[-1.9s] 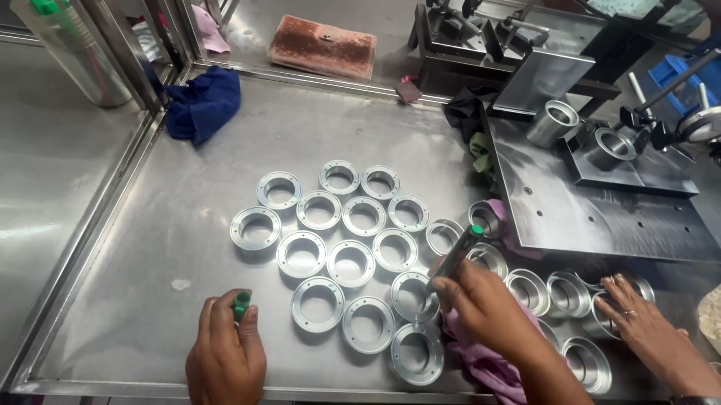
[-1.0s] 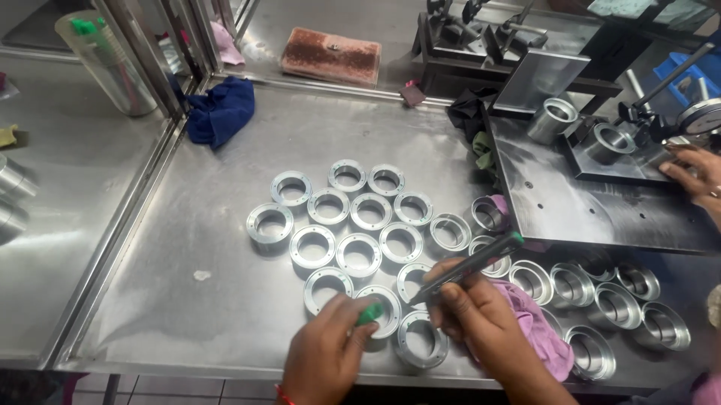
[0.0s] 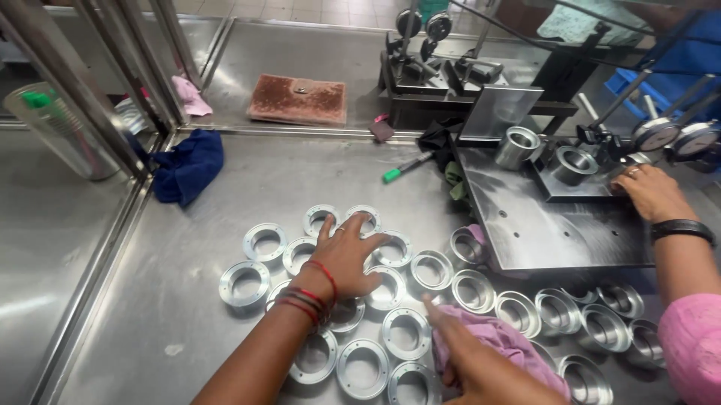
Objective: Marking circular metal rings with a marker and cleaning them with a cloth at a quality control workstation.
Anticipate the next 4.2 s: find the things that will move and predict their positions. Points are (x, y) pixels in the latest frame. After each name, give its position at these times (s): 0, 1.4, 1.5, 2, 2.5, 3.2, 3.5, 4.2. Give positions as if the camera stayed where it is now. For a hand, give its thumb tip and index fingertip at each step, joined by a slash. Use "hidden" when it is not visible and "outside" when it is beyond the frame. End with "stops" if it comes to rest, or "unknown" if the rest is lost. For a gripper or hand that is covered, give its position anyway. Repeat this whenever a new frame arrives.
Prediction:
pink cleaning cloth: (501, 347) (501, 347) (501, 347) (527, 365) (508, 348) (493, 361) (538, 401) (504, 388)
flanged metal ring: (265, 242) (182, 216) (187, 212) (177, 214) (168, 216) stops
flanged metal ring: (321, 219) (217, 210) (218, 209) (211, 210) stops
flanged metal ring: (363, 219) (256, 218) (257, 217) (247, 218) stops
flanged metal ring: (300, 256) (188, 242) (187, 242) stops
flanged metal ring: (391, 249) (279, 250) (277, 249) (267, 246) stops
flanged metal ring: (345, 312) hidden hidden (206, 344) stops
flanged metal ring: (384, 287) (249, 289) (249, 288) (243, 289) (236, 290) stops
flanged metal ring: (431, 270) (431, 270) (431, 270) (433, 268) (427, 320) (485, 386) (503, 374) (332, 307)
left hand: (374, 278)/(386, 236) (252, 292)/(278, 244) (256, 286)/(279, 241) (443, 274)/(465, 254) (445, 344)/(430, 331) outside outside/(505, 388) (375, 326)/(381, 289)
right hand: outside/(423, 311) (556, 257)/(560, 255) (557, 260)/(561, 260) (544, 251)/(545, 250) (529, 382)/(531, 312) (490, 396)/(478, 355) outside/(515, 370) outside/(507, 357)

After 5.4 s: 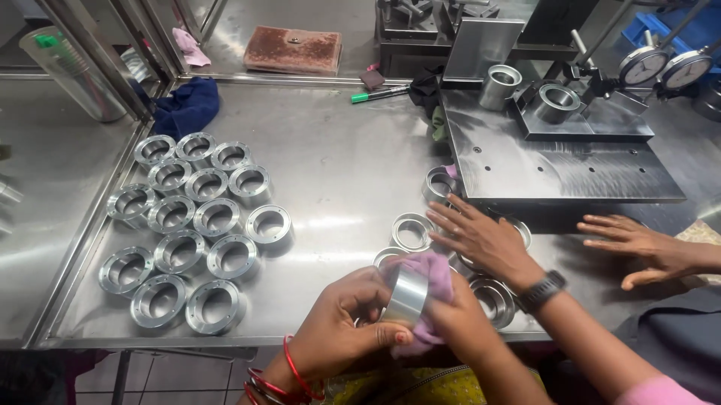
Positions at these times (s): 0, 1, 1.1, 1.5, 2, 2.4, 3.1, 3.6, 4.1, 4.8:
pink cleaning cloth: (428, 290) (435, 309) (436, 310) (423, 312) (433, 309) (489, 324) (474, 312) (433, 304) (430, 311) (446, 336)
flanged metal ring: (406, 296) (254, 289) (269, 287) stops
flanged metal ring: (390, 260) (390, 260) (390, 260) (408, 313) (418, 317) (444, 286) (378, 242) (333, 212) stops
flanged metal ring: (412, 233) (412, 233) (412, 233) (412, 233) (412, 233) (412, 233) (412, 233) (414, 305) (414, 318) (411, 286)
left hand: (406, 338)/(401, 318) (326, 280)/(334, 262) (364, 295)/(383, 268) (419, 341)/(411, 327) (439, 347)/(441, 310) (406, 305)/(425, 273) (357, 261)/(384, 221) (427, 326)/(426, 317) (433, 352)/(438, 323) (390, 294)/(409, 250)
right hand: (415, 300)/(397, 268) (454, 304)/(436, 249) (456, 304)/(439, 249) (400, 318)/(399, 284) (416, 325)/(403, 298) (474, 327)/(454, 291) (459, 310)/(480, 239) (439, 307)/(425, 282) (429, 322)/(406, 298) (443, 337)/(437, 293)

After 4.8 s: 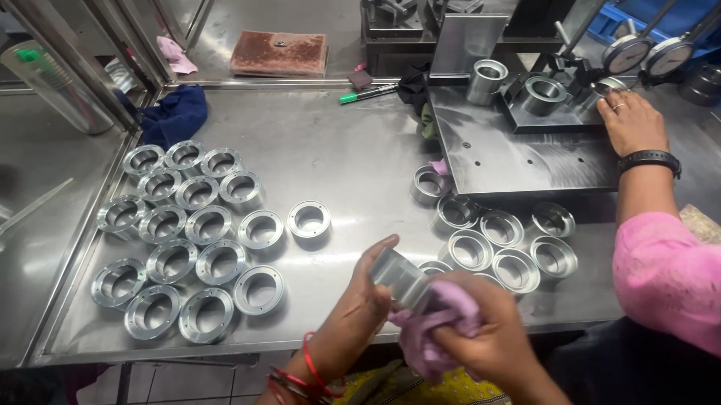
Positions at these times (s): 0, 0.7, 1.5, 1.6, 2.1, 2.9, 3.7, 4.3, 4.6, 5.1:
pink cleaning cloth: (437, 326) (462, 308) (455, 331) (434, 291) (491, 331) (463, 291) (463, 320) (459, 351) (462, 331) (433, 305)
flanged metal ring: (400, 279) (297, 177) stops
flanged metal ring: (435, 271) (435, 271) (444, 307) (428, 308) (448, 273) (301, 253) stops
flanged metal ring: (429, 182) (429, 182) (429, 182) (429, 182) (429, 182) (429, 182) (445, 297) (420, 293) (422, 273) (331, 295)
left hand: (379, 288)/(398, 245) (373, 264)/(389, 232) (448, 347)/(440, 323) (448, 335)/(451, 300) (414, 290)/(431, 273) (391, 220)/(410, 193) (442, 338)/(429, 320) (409, 324)/(417, 310) (390, 281)/(409, 240) (361, 315)/(353, 286)
right hand: (436, 328)/(427, 285) (480, 300)/(454, 265) (446, 308)/(425, 271) (440, 308)/(413, 284) (480, 317)/(465, 277) (469, 289)/(471, 241) (442, 297)/(421, 262) (531, 211)/(473, 198) (450, 327)/(446, 284) (432, 291)/(426, 248)

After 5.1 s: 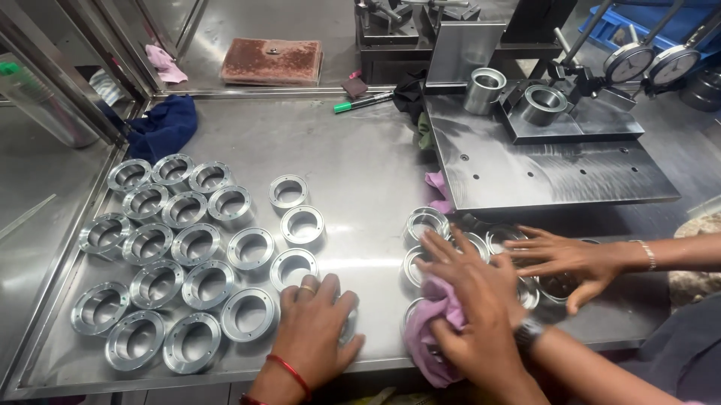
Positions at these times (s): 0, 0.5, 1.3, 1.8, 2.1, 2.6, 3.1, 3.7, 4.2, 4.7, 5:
pink cleaning cloth: (434, 328) (483, 315) (441, 357) (473, 358) (467, 340) (462, 314) (437, 313) (451, 355) (472, 350) (469, 315) (474, 315)
flanged metal ring: (327, 318) (297, 322) stops
flanged metal ring: (420, 267) (415, 263) (429, 312) (430, 296) (398, 294) (336, 209) stops
flanged metal ring: (427, 225) (427, 225) (427, 225) (427, 225) (427, 225) (427, 225) (410, 327) (436, 313) (436, 288) (348, 263) (331, 244)
left hand: (358, 335)/(350, 305) (417, 289)/(411, 277) (429, 360)/(425, 340) (399, 314)/(417, 259) (407, 298)/(415, 249) (401, 247)/(419, 232) (447, 359)/(443, 325) (442, 359)/(433, 338) (404, 309)/(420, 256) (374, 285)/(379, 247) (397, 352)/(402, 340)
right hand: (433, 312)/(426, 268) (483, 311)/(485, 249) (431, 318)/(411, 286) (468, 358)/(463, 312) (460, 336)/(454, 292) (465, 321)/(453, 273) (413, 338)/(406, 304) (439, 310)/(421, 287) (472, 334)/(470, 296) (485, 318)/(469, 258) (489, 314)/(478, 257)

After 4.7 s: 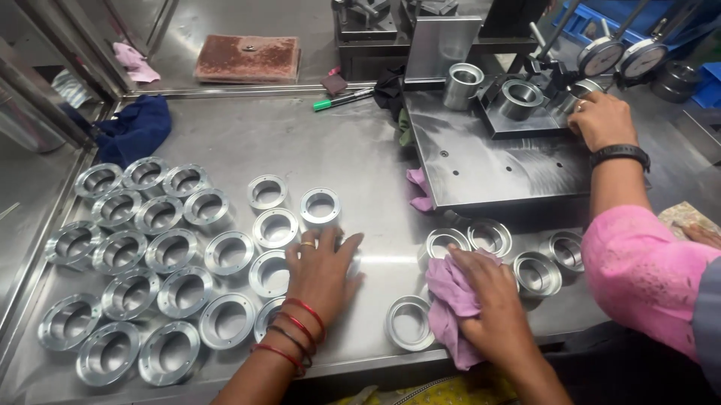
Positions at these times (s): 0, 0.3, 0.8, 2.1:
pink cleaning cloth: (453, 306) (458, 306) (432, 358) (408, 328)
flanged metal ring: (332, 259) (315, 240) stops
flanged metal ring: (411, 322) (402, 318) (420, 328) (335, 313)
left hand: (358, 280)/(362, 242) (382, 346)/(387, 334) (418, 374)/(411, 356) (369, 326)/(355, 284)
right hand: (469, 309)/(452, 249) (473, 305)/(461, 248) (416, 321)/(397, 288) (417, 324)/(401, 279)

